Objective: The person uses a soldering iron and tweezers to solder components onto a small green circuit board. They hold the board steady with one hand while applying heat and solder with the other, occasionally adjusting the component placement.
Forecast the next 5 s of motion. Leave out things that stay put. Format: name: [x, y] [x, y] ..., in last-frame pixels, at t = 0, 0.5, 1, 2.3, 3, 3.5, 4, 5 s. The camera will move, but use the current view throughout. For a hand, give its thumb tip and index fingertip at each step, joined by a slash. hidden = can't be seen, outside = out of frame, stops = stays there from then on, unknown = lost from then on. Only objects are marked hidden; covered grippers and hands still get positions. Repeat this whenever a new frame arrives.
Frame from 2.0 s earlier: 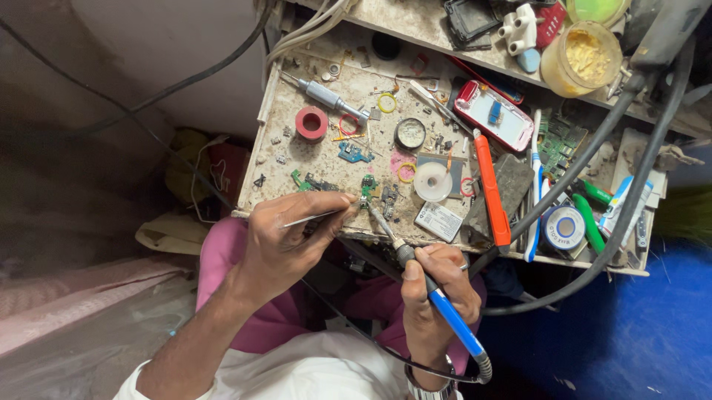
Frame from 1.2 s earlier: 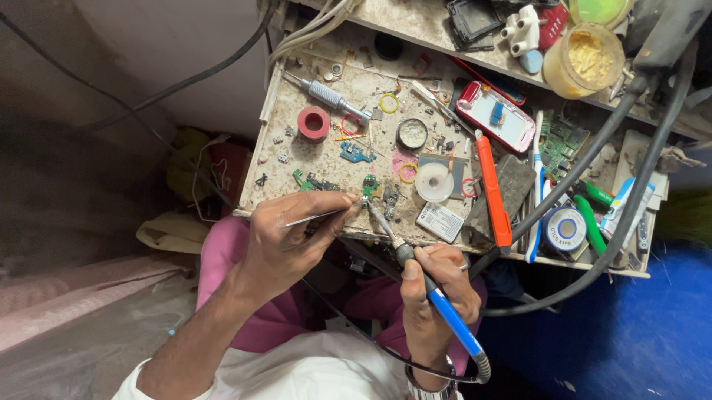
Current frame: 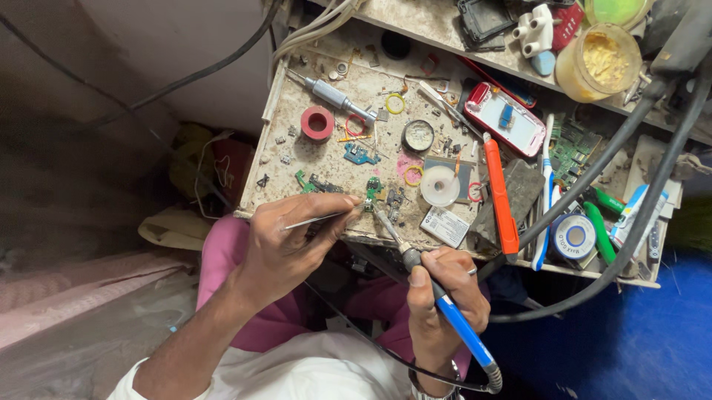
blue-handled soldering iron: [439, 297] [441, 298] [436, 296] [439, 297] [441, 297] [442, 298] [468, 281] [457, 284]
right hand: [417, 269]/[425, 258] [416, 268]/[425, 257] [414, 266]/[424, 257] [414, 267]/[425, 257] [416, 267]/[426, 257] [418, 268]/[429, 256] [439, 259]/[445, 242] [427, 257]/[437, 245]

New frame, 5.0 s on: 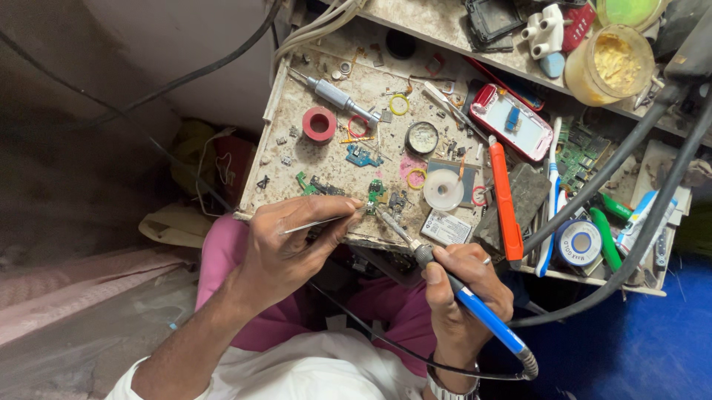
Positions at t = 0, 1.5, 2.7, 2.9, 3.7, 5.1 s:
blue-handled soldering iron: [459, 290] [454, 294] [456, 295] [456, 295] [456, 294] [494, 273]
left hand: [355, 221]/[350, 206] [353, 220]/[349, 201] [355, 220]/[351, 203] [354, 221]/[349, 204] [355, 220]/[350, 205] [355, 218]/[315, 196]
right hand: [429, 262]/[439, 249] [424, 266]/[434, 254] [425, 265]/[434, 254] [427, 265]/[435, 254] [426, 265]/[434, 253] [458, 256]/[460, 237]

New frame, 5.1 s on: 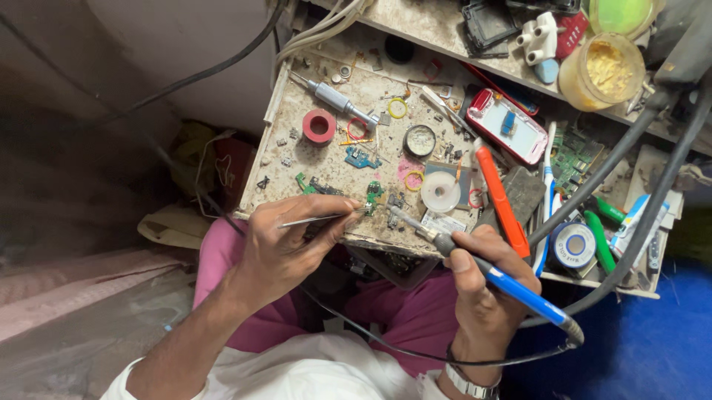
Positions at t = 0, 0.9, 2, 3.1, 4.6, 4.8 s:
blue-handled soldering iron: [489, 273] [474, 267] stops
left hand: [354, 219]/[315, 194] [353, 215]/[330, 181] [353, 216]/[345, 187] [352, 217]/[328, 190] [353, 217]/[330, 194] [353, 217]/[313, 201]
right hand: [454, 256]/[456, 238] [442, 245]/[445, 228] stops

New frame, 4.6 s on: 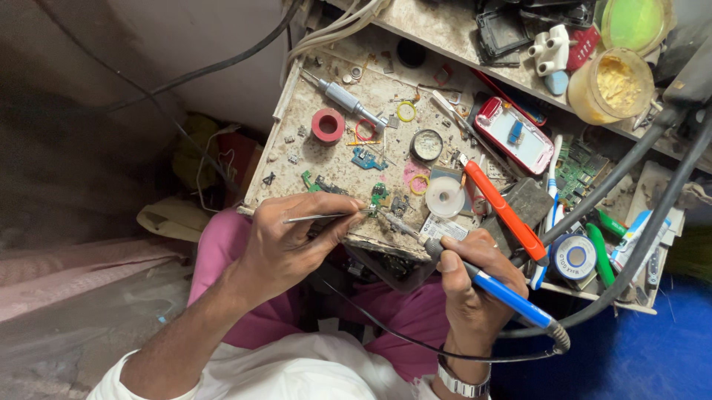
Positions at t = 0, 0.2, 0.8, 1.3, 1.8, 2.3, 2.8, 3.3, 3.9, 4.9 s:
blue-handled soldering iron: [478, 278] [475, 276] [489, 288] [482, 284] [478, 283] [477, 283] [477, 282] [474, 282] [472, 281] [498, 324]
metal tweezers: [326, 217] [325, 216] [323, 216] [322, 214] [322, 212] [324, 209] [325, 209] [319, 208] [316, 204] [339, 189]
left hand: [355, 218]/[337, 194] [355, 219]/[320, 200] [355, 220]/[350, 191] [352, 219]/[344, 189] [351, 217]/[340, 189] [352, 216]/[329, 189] [354, 214]/[341, 185] [353, 217]/[353, 188] [349, 215]/[348, 198] [325, 223]/[329, 181]
right hand: [445, 252]/[448, 237] [442, 252]/[446, 239] [461, 262]/[462, 248] [453, 261]/[458, 252] [449, 259]/[453, 248] [448, 258]/[452, 249] [450, 258]/[454, 248] [448, 257]/[453, 249] [449, 255]/[454, 249] [471, 305]/[492, 275]

